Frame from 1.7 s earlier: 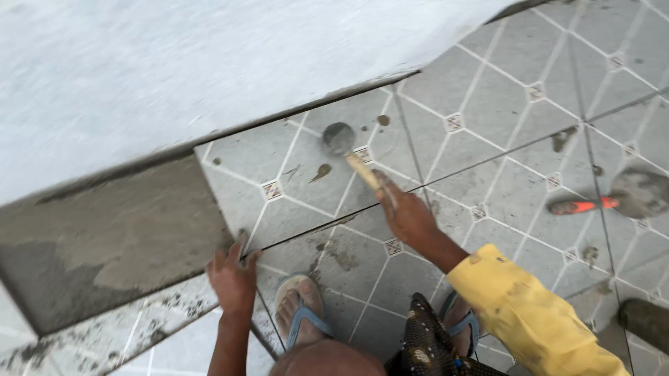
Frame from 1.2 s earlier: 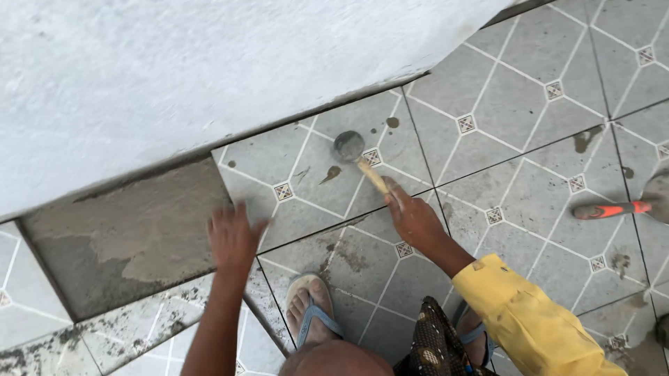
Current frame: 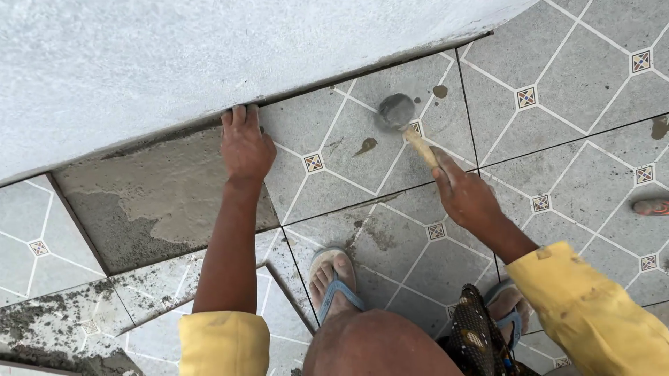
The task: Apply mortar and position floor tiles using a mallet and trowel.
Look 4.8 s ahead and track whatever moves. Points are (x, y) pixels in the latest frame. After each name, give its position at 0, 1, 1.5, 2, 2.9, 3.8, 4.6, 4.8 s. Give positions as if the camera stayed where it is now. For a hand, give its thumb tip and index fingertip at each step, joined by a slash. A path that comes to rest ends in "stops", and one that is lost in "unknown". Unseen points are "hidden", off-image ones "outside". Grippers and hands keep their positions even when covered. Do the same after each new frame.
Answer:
rubber mallet with wooden handle: (412, 137) (416, 132) (402, 143) (389, 153) (350, 181) (353, 173) (351, 155) (391, 145)
left hand: (260, 137)/(251, 110) (269, 146)/(258, 125) (317, 201)/(293, 174) (320, 216)/(292, 178) (328, 219)/(301, 177) (328, 214)/(309, 183) (352, 221)/(324, 172) (352, 219)/(328, 172)
right hand: (435, 169)/(440, 150) (433, 176)/(437, 151) (426, 179)/(431, 156) (415, 187)/(415, 161) (378, 210)/(380, 186) (377, 199)/(382, 178) (381, 188)/(386, 170) (410, 182)/(416, 167)

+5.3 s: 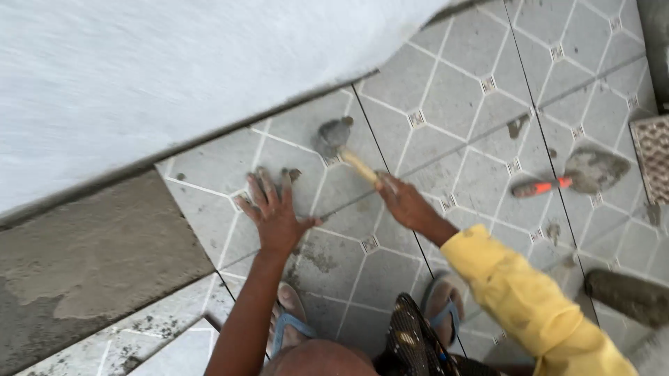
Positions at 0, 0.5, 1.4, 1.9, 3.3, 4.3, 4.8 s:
rubber mallet with wooden handle: (351, 158) (378, 173) (361, 188) (317, 209) (273, 192) (407, 159) (427, 146)
left hand: (316, 221)/(279, 173) (317, 222)/(279, 171) (280, 238)/(253, 184) (256, 259)/(240, 197) (248, 261)/(215, 204) (346, 197)/(336, 152) (383, 157)/(379, 122)
right hand: (379, 182)/(378, 170) (409, 198)/(405, 185) (389, 216)/(387, 200) (347, 233)/(345, 216) (308, 221)/(308, 201) (430, 190)/(425, 183) (450, 177)/(442, 172)

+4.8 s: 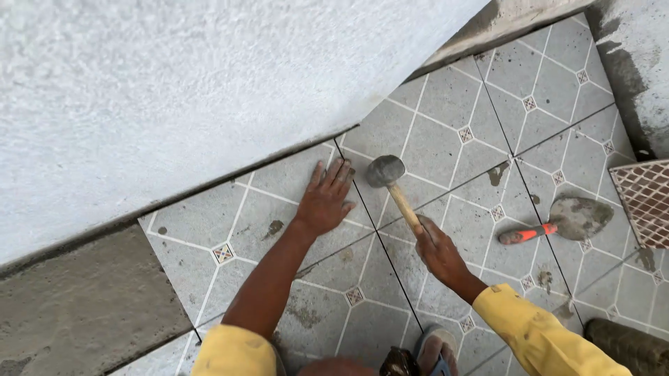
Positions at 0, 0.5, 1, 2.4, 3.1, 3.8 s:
rubber mallet with wooden handle: (396, 193) (379, 169) (373, 157) (388, 160) (373, 208) (359, 222)
left hand: (356, 204)/(351, 170) (351, 202)/(348, 170) (349, 200)/(346, 170) (360, 229)/(363, 196) (329, 246)/(292, 200) (321, 250)/(291, 201)
right hand: (418, 225)/(413, 217) (397, 194)/(399, 186) (390, 187)/(392, 178) (398, 191)/(400, 181) (398, 235)/(390, 221) (391, 244)/(383, 228)

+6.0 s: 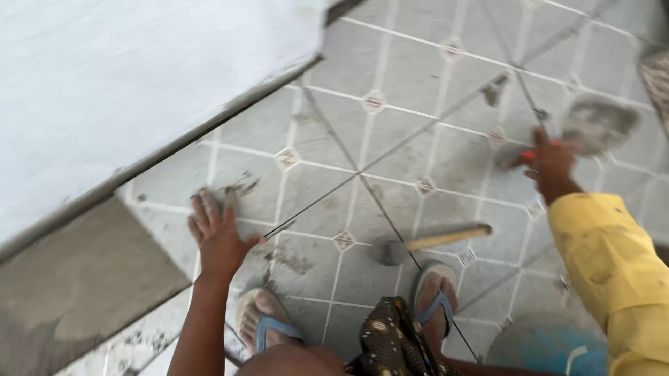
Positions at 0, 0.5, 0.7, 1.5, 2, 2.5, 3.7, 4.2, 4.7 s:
trowel with orange and black handle: (573, 143) (537, 127) (358, 213) (243, 248) (251, 237) (266, 233) (336, 186) (408, 195) (454, 161)
left hand: (263, 238)/(226, 195) (228, 272)/(179, 246) (220, 274)/(180, 255) (210, 281)/(199, 275) (205, 283)/(197, 281) (204, 281)/(194, 283) (206, 275)/(198, 276) (208, 269)/(202, 266) unknown
right hand: (535, 134)/(547, 142) (508, 150)/(521, 142) (392, 214)/(390, 197) (266, 235)/(271, 214) (265, 221)/(261, 202) (280, 216)/(279, 194) (340, 169)/(341, 148) (432, 200)/(442, 182) (458, 235)/(457, 213)

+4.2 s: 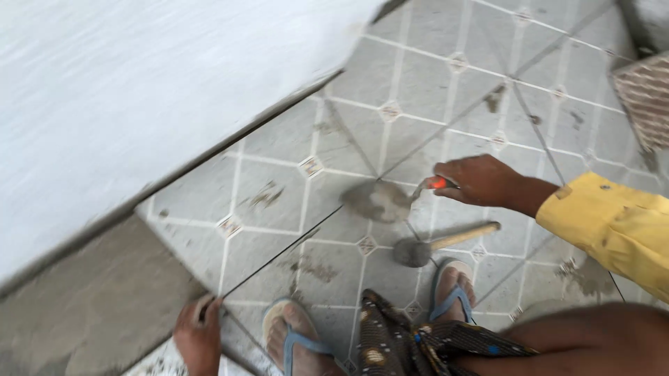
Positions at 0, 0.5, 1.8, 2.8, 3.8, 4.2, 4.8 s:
rubber mallet with wooden handle: (439, 243) (439, 243) (306, 196) (375, 91) (356, 70) (395, 49) (406, 35)
trowel with orange and black handle: (408, 196) (444, 159) stops
right hand: (432, 197)/(438, 179) (455, 227)/(451, 206) (341, 210)/(335, 196) (396, 121)/(384, 121) (379, 100)/(371, 82) (406, 81)/(402, 67) (416, 56)/(415, 48)

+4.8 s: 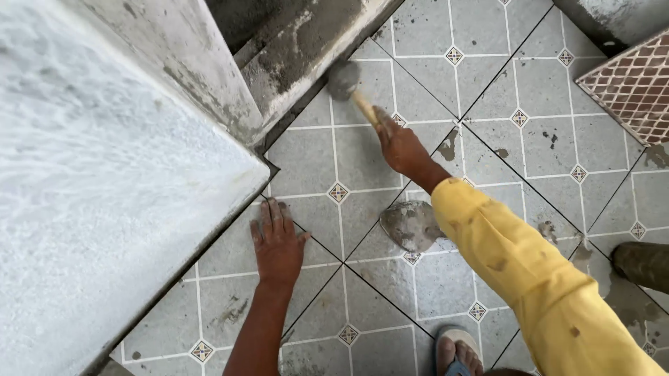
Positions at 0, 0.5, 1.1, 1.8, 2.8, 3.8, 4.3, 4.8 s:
rubber mallet with wooden handle: (360, 100) (374, 112) (395, 141) (399, 105) (398, 134) (315, 117) (330, 117) (362, 99)
left hand: (309, 236)/(283, 208) (311, 234)/(285, 205) (380, 211)/(344, 167) (405, 203)/(357, 159) (405, 198)/(359, 152) (390, 189)/(360, 154) (395, 197)/(359, 164) (398, 199)/(363, 162)
right hand: (376, 120)/(377, 103) (391, 138)/(391, 119) (415, 168)/(410, 154) (422, 140)/(418, 114) (424, 155)/(421, 144) (312, 131)/(301, 121) (317, 126)/(308, 118) (349, 111)/(342, 98)

